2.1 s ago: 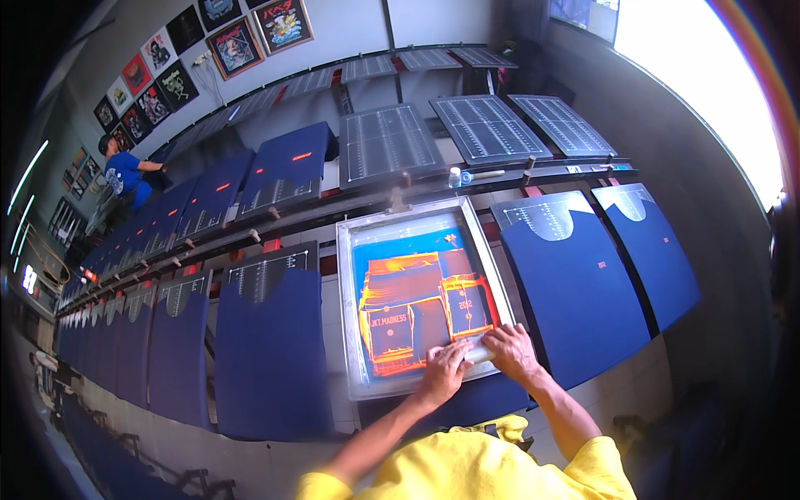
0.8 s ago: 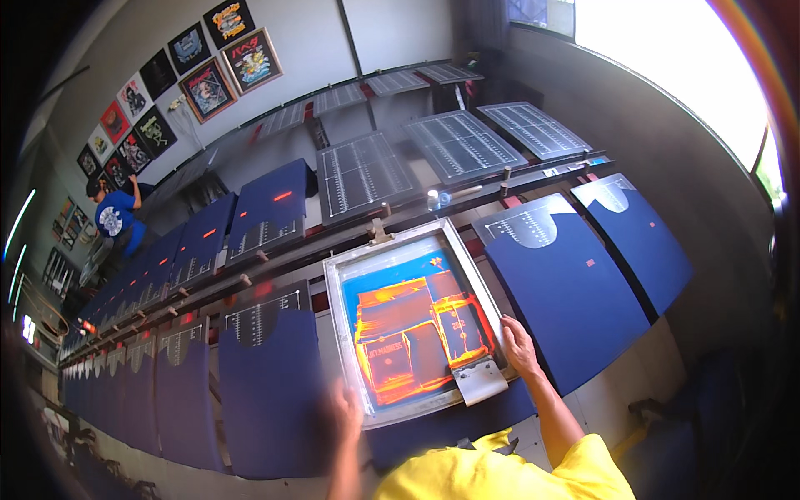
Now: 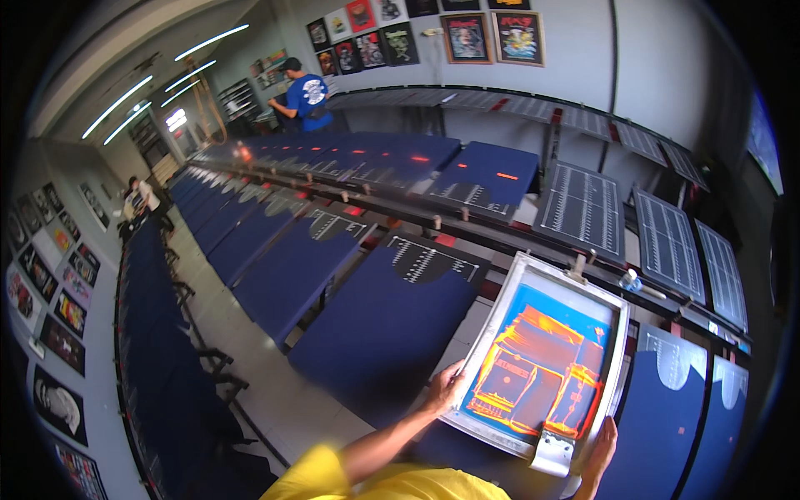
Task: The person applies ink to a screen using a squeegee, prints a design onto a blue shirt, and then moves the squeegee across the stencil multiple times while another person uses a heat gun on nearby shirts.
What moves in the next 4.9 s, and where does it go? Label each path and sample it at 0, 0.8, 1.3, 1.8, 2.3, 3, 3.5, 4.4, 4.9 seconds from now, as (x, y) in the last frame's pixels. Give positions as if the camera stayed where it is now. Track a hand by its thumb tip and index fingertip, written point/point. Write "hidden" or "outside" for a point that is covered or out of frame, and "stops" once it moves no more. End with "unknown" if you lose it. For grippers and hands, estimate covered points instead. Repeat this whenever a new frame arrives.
aluminium screen printing frame with blue stencil: (540, 359) (414, 322) (397, 309) (404, 307) (404, 309) (404, 305) (395, 304) stops
small metal-handled squeegee: (552, 454) (552, 454) (552, 454) (552, 454) (552, 454) (552, 454) (390, 380) (442, 336) (409, 376)
left hand: (462, 372)/(462, 363) (338, 327)/(346, 321) (329, 304)/(337, 304) (332, 305)/(339, 303) (331, 307)/(339, 303) (312, 301)/(318, 296) (355, 377)/(365, 392) (366, 382)/(362, 396) (365, 379)/(366, 392)
right hand: (610, 432)/(609, 417) (496, 407)/(502, 388) (464, 379)/(473, 366) (460, 372)/(472, 363) (454, 371)/(465, 362) (444, 364)/(456, 357) (388, 400)/(392, 370) (440, 345)/(443, 332) (406, 388)/(409, 369)

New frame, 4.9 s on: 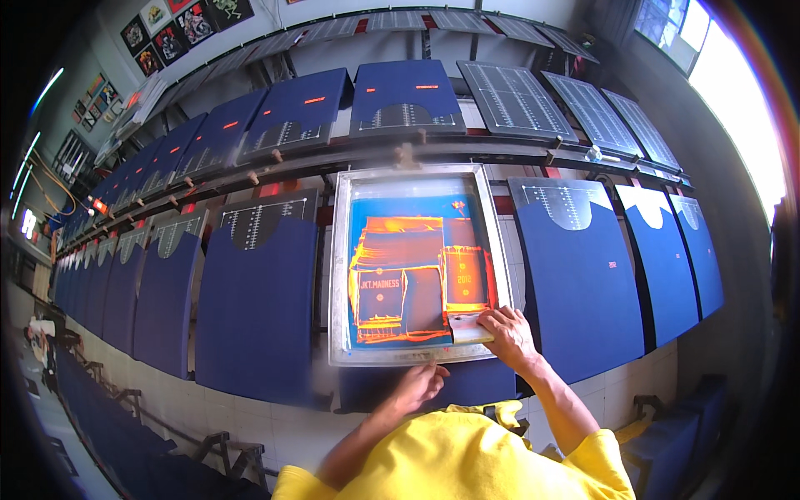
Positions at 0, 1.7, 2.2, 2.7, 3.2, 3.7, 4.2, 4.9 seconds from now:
small metal-handled squeegee: (471, 327) (469, 337) (463, 245) (466, 337) (467, 345) (256, 353) stops
left hand: (435, 361)/(443, 372) (451, 356)/(461, 336) (448, 245)/(452, 235) (456, 350)/(460, 332) (440, 356)/(441, 338) (323, 318)/(317, 307) (318, 317)/(319, 310) (331, 308)/(330, 303)
right hand: (485, 340)/(481, 322) (485, 347)/(479, 334) (477, 249)/(476, 243) (481, 343)/(477, 328) (473, 352)/(484, 326) (503, 298)/(502, 285) (502, 300)/(501, 285) (525, 291)/(512, 278)

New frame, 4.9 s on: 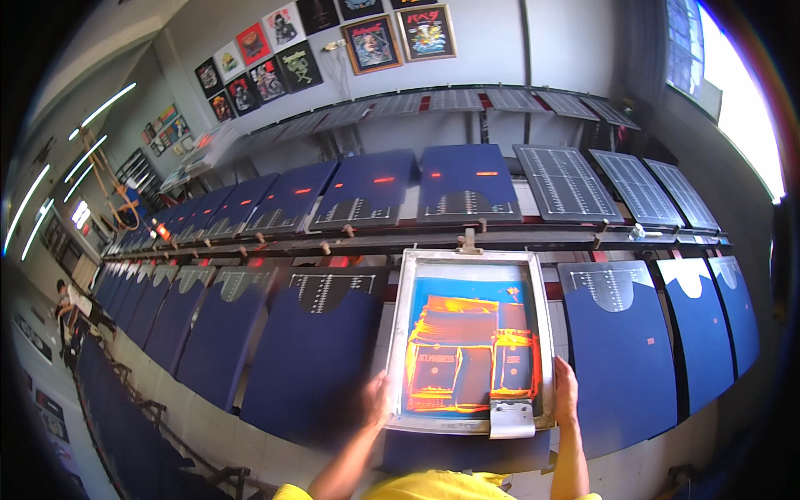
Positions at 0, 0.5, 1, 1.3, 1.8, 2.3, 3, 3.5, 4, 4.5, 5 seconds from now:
aluminium screen printing frame with blue stencil: (471, 341) (411, 348) (325, 342) (316, 337) (316, 334) (318, 336) (311, 334) (311, 334) (314, 336) (324, 337) (314, 334)
small metal-handled squeegee: (511, 419) (511, 419) (511, 419) (511, 419) (511, 419) (511, 419) (511, 419) (390, 401) (412, 331) (407, 394) (393, 410)
left hand: (387, 376)/(385, 372) (329, 381)/(335, 373) (262, 362)/(271, 360) (255, 353)/(266, 354) (258, 349)/(267, 350) (265, 355)/(272, 354) (254, 388)/(263, 389) (317, 411)/(332, 425) (320, 414)/(324, 428) (323, 415)/(324, 427) (315, 403)/(321, 391)
right hand: (567, 370)/(556, 358) (529, 386)/(519, 368) (413, 381)/(417, 368) (398, 371)/(402, 358) (393, 370)/(397, 357) (386, 373)/(396, 361) (359, 387)/(363, 373) (349, 409)/(342, 389) (365, 337)/(363, 325) (351, 396)/(348, 380) (354, 409)/(345, 396)

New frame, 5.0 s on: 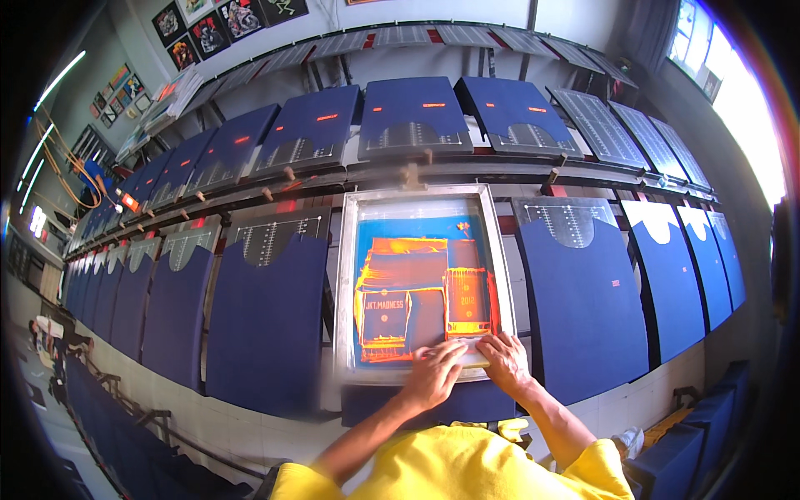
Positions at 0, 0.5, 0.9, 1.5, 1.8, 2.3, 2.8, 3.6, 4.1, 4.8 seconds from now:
small metal-handled squeegee: (469, 351) (470, 324) (471, 312) (466, 329) (469, 290) (467, 317) (468, 270) (463, 254) (462, 251) (474, 346)
left hand: (459, 367)/(465, 349) (460, 334)/(465, 316) (459, 321)/(461, 306) (449, 344)/(459, 326) (454, 301)/(458, 284) (450, 327)/(459, 310) (456, 273)/(457, 259) (417, 383)/(433, 394) (417, 383)/(427, 395) (417, 381)/(431, 389)
right hand: (489, 359)/(480, 347) (487, 330)/(482, 318) (483, 314)/(479, 307) (484, 338)/(477, 329) (480, 298)/(479, 290) (482, 320)/(477, 312) (479, 274)/(478, 265) (476, 260)/(471, 254) (478, 255)/(473, 249) (489, 352)/(485, 340)

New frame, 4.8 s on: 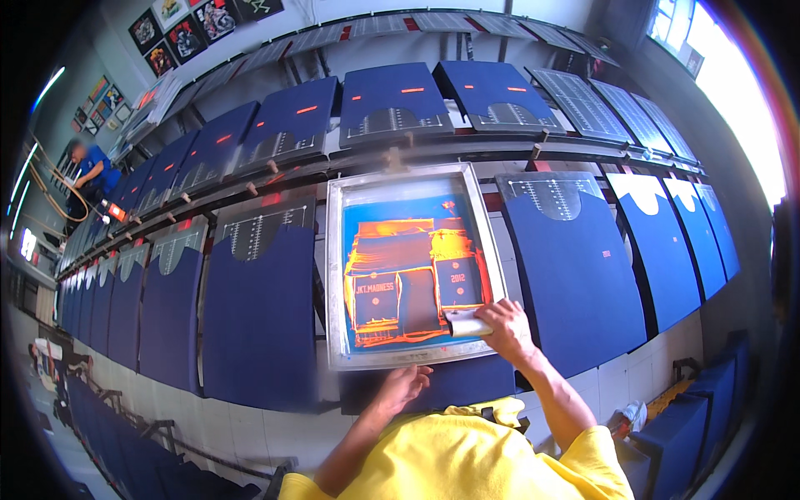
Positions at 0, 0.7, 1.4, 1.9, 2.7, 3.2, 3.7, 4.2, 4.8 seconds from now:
small metal-handled squeegee: (469, 324) (463, 328) (462, 349) stops
left hand: (414, 364)/(429, 371) (374, 360)/(388, 364) (313, 338)/(316, 333) (313, 334)/(315, 328) (320, 341)/(320, 334) (322, 340)/(321, 336) (320, 337)/(322, 333) (314, 332)/(315, 327) (327, 321)/(323, 315)
right hand: (484, 329)/(479, 317) (485, 342)/(490, 326) (522, 291)/(515, 295) (511, 260)/(503, 261) (481, 206)/(476, 195) (480, 232)/(490, 227) (483, 194)/(487, 197) (503, 257)/(504, 246) (500, 288)/(502, 270)

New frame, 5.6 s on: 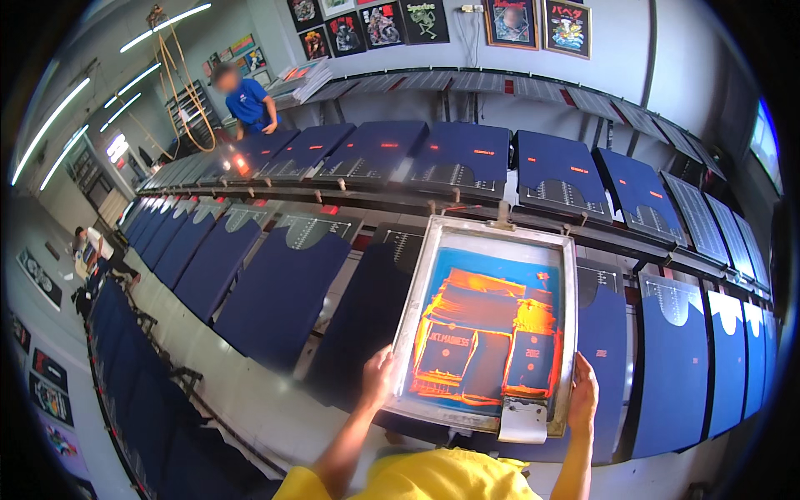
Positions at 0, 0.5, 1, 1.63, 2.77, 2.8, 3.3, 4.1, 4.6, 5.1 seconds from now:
aluminium screen printing frame with blue stencil: (488, 329) (421, 308) (421, 301) (419, 303) (415, 300) (415, 301) (413, 302) (412, 301) stops
small metal-handled squeegee: (524, 420) (524, 420) (524, 420) (524, 420) (457, 337) (460, 327) (465, 282) (435, 372) (456, 311) (437, 355)
left hand: (391, 354)/(392, 346) (332, 316)/(338, 322) (335, 305)/(335, 319) (334, 311)/(339, 316) (397, 384)/(404, 401) (397, 385)/(402, 401) (393, 389)/(393, 404) (392, 389)/(398, 402) (441, 315)/(452, 304) (419, 361)/(433, 348)
right hand: (591, 376)/(579, 355) (508, 349)/(504, 334) (500, 342)/(499, 327) (493, 346)/(498, 333) (462, 349)/(465, 335) (465, 341)/(468, 327) (474, 292)/(473, 282) (448, 390)/(444, 370) (467, 322)/(465, 313) (453, 368)/(450, 356)

